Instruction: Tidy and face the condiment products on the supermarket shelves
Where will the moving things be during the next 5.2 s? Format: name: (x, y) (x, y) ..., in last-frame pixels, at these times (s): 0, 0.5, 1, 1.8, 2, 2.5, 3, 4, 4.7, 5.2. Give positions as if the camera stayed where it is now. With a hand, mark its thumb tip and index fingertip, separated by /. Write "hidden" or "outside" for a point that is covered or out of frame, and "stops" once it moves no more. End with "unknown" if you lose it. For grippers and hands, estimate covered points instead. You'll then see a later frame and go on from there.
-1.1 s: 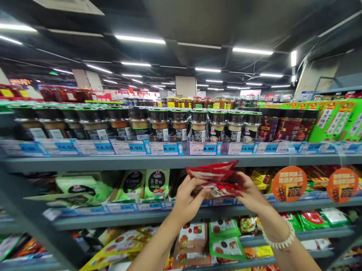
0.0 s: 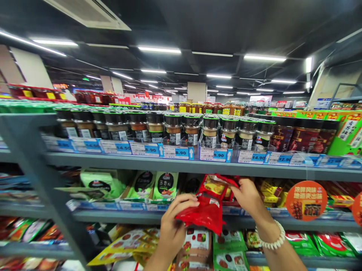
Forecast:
red seasoning packet: (203, 211) (181, 188) (180, 182) (189, 180) (200, 190) (187, 205) (221, 189) hidden hidden hidden
red seasoning packet: (205, 222) (196, 198) (191, 190) (201, 193) (211, 219) (251, 214) (262, 220) (225, 189) (225, 184) (230, 184)
left hand: (188, 211)/(197, 206) (185, 195)/(186, 196) (183, 191)/(182, 188) (191, 193)/(190, 191) (203, 209)/(202, 207) (183, 202)/(183, 200) (209, 186)/(211, 183) (204, 191)/(211, 189) (211, 189)/(208, 189) (210, 186)/(208, 186)

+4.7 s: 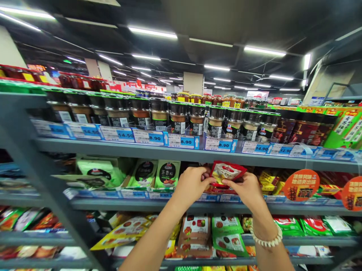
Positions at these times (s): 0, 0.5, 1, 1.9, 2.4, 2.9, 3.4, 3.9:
red seasoning packet: (227, 173) (231, 173) (240, 176) (277, 197) (241, 175) (241, 187) (241, 184) hidden
left hand: (214, 178)/(211, 178) (212, 176)/(210, 175) (203, 166)/(203, 163) (229, 179)/(232, 176) (233, 181)/(233, 176) (235, 179)/(233, 177) (209, 174)/(215, 171) (211, 165)/(208, 165)
right hand: (223, 179)/(225, 174) (220, 183)/(224, 172) (242, 181)/(245, 186) (264, 194)/(270, 193) (246, 182)/(247, 180) (240, 195)/(241, 191) (234, 199)/(241, 188) (224, 170)/(229, 179)

